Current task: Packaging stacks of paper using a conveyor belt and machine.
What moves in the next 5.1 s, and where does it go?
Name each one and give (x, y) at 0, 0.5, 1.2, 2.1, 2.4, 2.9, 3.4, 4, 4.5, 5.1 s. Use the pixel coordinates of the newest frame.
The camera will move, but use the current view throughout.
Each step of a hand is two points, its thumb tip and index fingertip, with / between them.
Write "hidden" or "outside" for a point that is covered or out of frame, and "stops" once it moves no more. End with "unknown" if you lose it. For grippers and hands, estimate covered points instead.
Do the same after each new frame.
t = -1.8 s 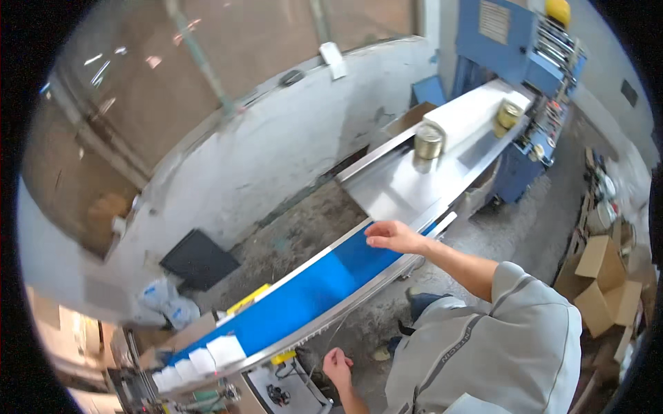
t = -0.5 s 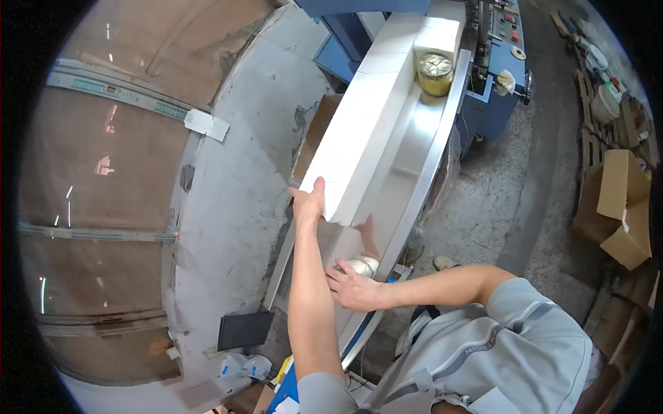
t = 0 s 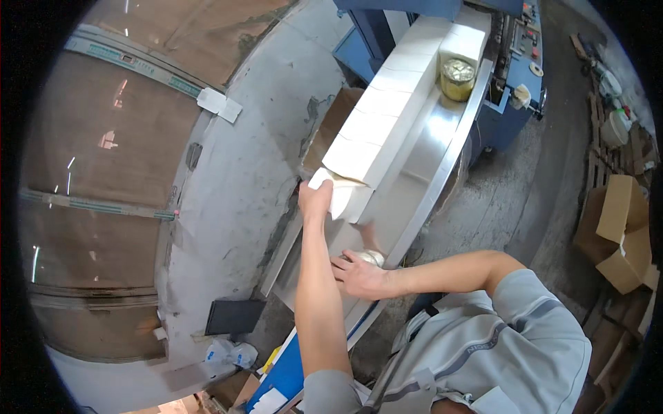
tape-wrapped metal can weight: (368, 263) (363, 257) (373, 262) (390, 200) (391, 199) (392, 206) (420, 154) (428, 146) stops
white napkin stack with gold logo: (338, 194) (298, 284) (292, 290) stops
white napkin stack with gold logo: (351, 162) (351, 162) (352, 162) (360, 166) (341, 207) (312, 249) stops
white napkin stack with gold logo: (367, 131) (367, 131) (367, 131) (367, 131) (367, 131) (367, 131) (370, 141) (351, 193) (333, 212) (330, 220)
left hand: (326, 184)/(315, 186) (288, 297)/(283, 282) (347, 141)/(318, 155) (349, 152)/(330, 157) (321, 221)/(309, 212) (337, 181)/(325, 189) (365, 124)/(330, 139) (332, 202)/(320, 204) (375, 180)/(365, 183) (384, 102)/(348, 113)
right hand: (351, 285)/(333, 276) (343, 218)/(347, 186) (371, 280)/(343, 254) (397, 208)/(378, 193) (365, 179)/(358, 170) (396, 219)/(372, 193) (437, 169)/(403, 152) (392, 147)/(374, 139) (392, 146)/(377, 138) (433, 107)/(415, 107)

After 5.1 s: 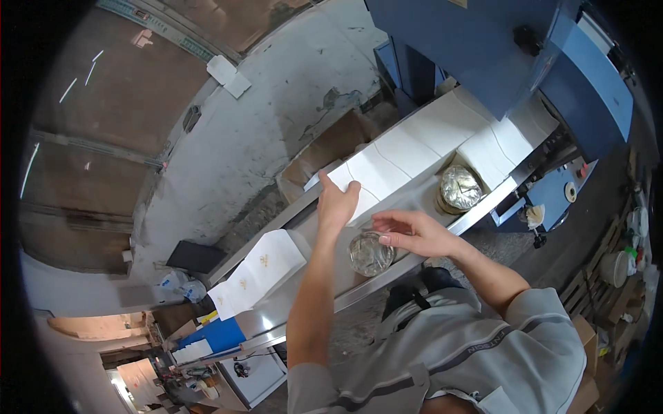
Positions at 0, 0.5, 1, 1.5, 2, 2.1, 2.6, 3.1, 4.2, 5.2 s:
tape-wrapped metal can weight: (371, 253) (371, 253) (371, 253) (371, 253) (371, 253) (371, 253) (371, 253) (371, 253) (372, 254) (396, 160)
white napkin stack with gold logo: (349, 191) (323, 223) (297, 244) (307, 243) stops
white napkin stack with gold logo: (378, 172) (378, 172) (378, 172) (378, 176) (360, 186) (342, 191) (276, 253) (265, 261) stops
white napkin stack with gold logo: (407, 151) (407, 151) (407, 151) (407, 151) (407, 151) (407, 151) (407, 151) (407, 151) (390, 171) (342, 325)
left hand: (356, 183)/(318, 173) (300, 232)/(288, 220) (338, 231)/(333, 217) (382, 160)/(347, 151) (344, 178)/(324, 168) (309, 202)/(299, 186) (251, 271)/(248, 260) (372, 175)/(356, 176) (373, 159)/(364, 151) (332, 333)/(320, 301)
right hand: (385, 240)/(375, 219) (359, 222)/(353, 203) (362, 225)/(358, 201) (405, 234)/(399, 206) (404, 181)/(395, 168) (403, 177)/(394, 165) (391, 201)/(385, 181) (388, 219)/(389, 188) (380, 272)/(372, 232) (396, 169)/(395, 137)

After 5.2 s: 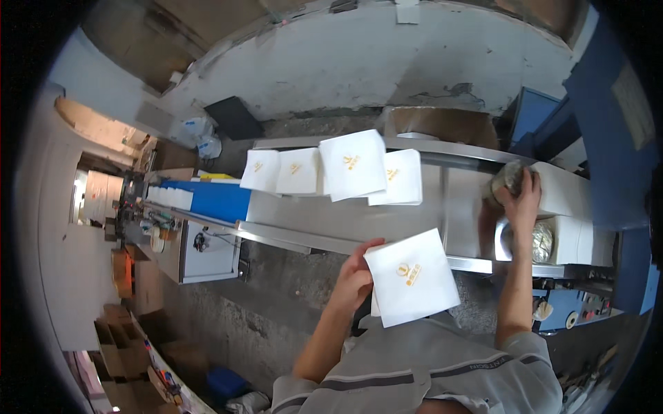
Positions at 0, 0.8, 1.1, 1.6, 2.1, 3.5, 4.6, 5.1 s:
white napkin stack with gold logo: (261, 171) (261, 171) (261, 171) (261, 171) (261, 171) (261, 171) (248, 179) (200, 191)
white napkin stack with gold logo: (411, 277) (276, 298) (235, 296) (186, 241) (186, 198) (193, 198) stops
left hand: (375, 277)/(382, 239) (247, 291)/(264, 281) (221, 291)/(231, 287) (176, 236)/(186, 236) (184, 189)/(192, 190) (214, 172)/(227, 161) (246, 173)/(259, 175) (208, 191)/(219, 190)
right hand: (508, 190)/(528, 169) (281, 271)/(277, 279) (230, 271)/(234, 282) (184, 231)/(195, 226) (186, 193)/(199, 189) (219, 208)/(231, 201) (386, 189)/(406, 180) (216, 186)/(230, 187)

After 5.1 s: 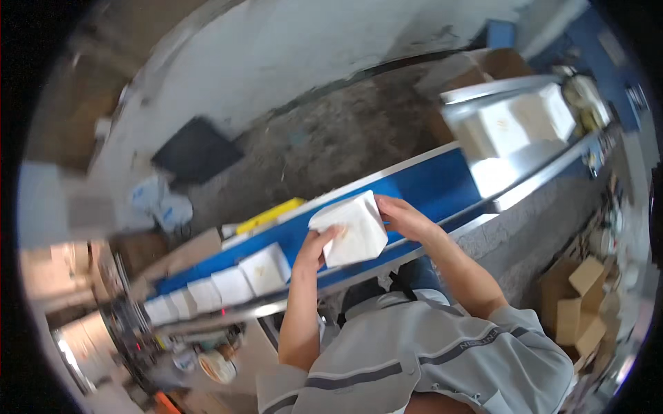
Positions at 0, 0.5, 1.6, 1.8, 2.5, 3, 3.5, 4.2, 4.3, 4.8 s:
white napkin stack with gold logo: (350, 229) (304, 254) (308, 252) (306, 254) (303, 257) stops
white napkin stack with gold logo: (556, 112) (556, 112) (556, 112) (556, 112) (556, 112) (556, 112) (546, 109) (378, 229) (365, 231) (359, 237)
left hand: (335, 227)/(339, 218) (299, 246)/(299, 241) (268, 242)/(275, 253) (286, 249)/(288, 252) (279, 246)/(266, 246) (522, 129)/(503, 126) (536, 100)/(525, 101) (367, 223)/(345, 216) (363, 228)/(337, 225) (350, 219)/(332, 222)
right hand: (380, 200)/(371, 196) (306, 249)/(310, 238) (316, 233)/(332, 224) (304, 243)/(322, 230) (310, 260)/(316, 245) (579, 142)/(580, 134) (561, 117)/(554, 111) (420, 209)/(421, 189) (393, 220)/(393, 207) (382, 201)/(376, 206)

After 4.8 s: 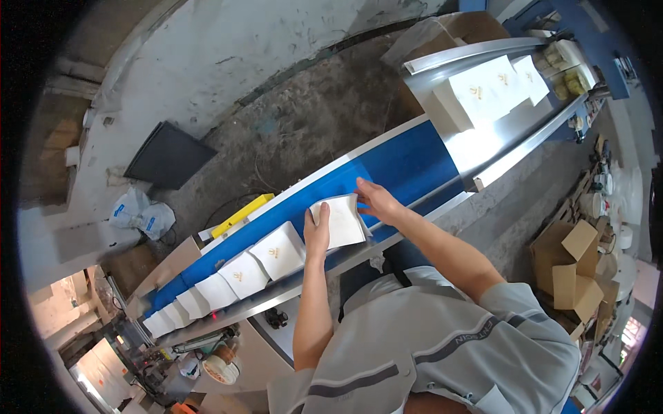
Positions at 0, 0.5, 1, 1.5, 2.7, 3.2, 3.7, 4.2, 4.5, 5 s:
white napkin stack with gold logo: (469, 97) (469, 97) (469, 97) (469, 97) (469, 97) (448, 103) (386, 169) (370, 199) (373, 193) (380, 195)
white napkin stack with gold logo: (503, 83) (503, 83) (503, 83) (503, 83) (503, 83) (457, 89) (467, 92) stops
white napkin stack with gold logo: (530, 80) (530, 80) (530, 80) (530, 80) (530, 80) (506, 79) (507, 84) (507, 84) (507, 84) (495, 83)
white napkin stack with gold logo: (338, 221) (343, 214) (346, 216) (335, 221) (320, 222) stops
left hand: (325, 205)/(309, 210) (311, 209)/(329, 201) (312, 213)/(334, 204) (300, 214)/(321, 207) (353, 158)/(336, 155) (420, 102)/(418, 107) (351, 174)/(353, 165) (364, 187)/(353, 182) (355, 178)/(329, 185) (428, 103)/(410, 112)
right hand: (357, 182)/(352, 187) (342, 207)/(345, 194) (339, 203)/(346, 194) (323, 212)/(340, 189) (524, 109)/(507, 93) (517, 77)/(511, 76) (432, 131)/(410, 131) (370, 186)/(371, 181) (379, 190)/(381, 172) (517, 77)/(509, 78)

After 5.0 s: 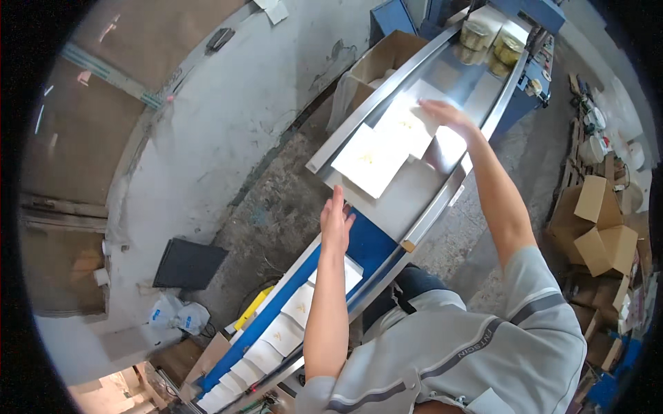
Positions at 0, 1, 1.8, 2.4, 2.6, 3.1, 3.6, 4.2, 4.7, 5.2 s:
white napkin stack with gold logo: (370, 160) (360, 230) (367, 242) stops
white napkin stack with gold logo: (408, 122) (383, 150) (383, 150) (328, 240) (316, 283) (394, 313) (494, 161) hidden hidden (391, 351)
left hand: (339, 189)/(341, 193) (355, 229)/(355, 225) (354, 230)/(351, 233) (314, 234)/(329, 224) (298, 271)/(314, 260) (377, 302)/(376, 289) (456, 290)/(444, 278) (464, 290)/(451, 282) (464, 310)/(451, 304) (437, 392)/(438, 390)
right hand: (423, 104)/(424, 105) (441, 134)/(436, 121) (424, 130)/(418, 123) (353, 211)/(348, 193) (346, 237)/(343, 229) (407, 305)/(404, 273) (480, 170)/(474, 167) (431, 171)/(427, 171) (451, 168)/(449, 167) (442, 274)/(441, 274)

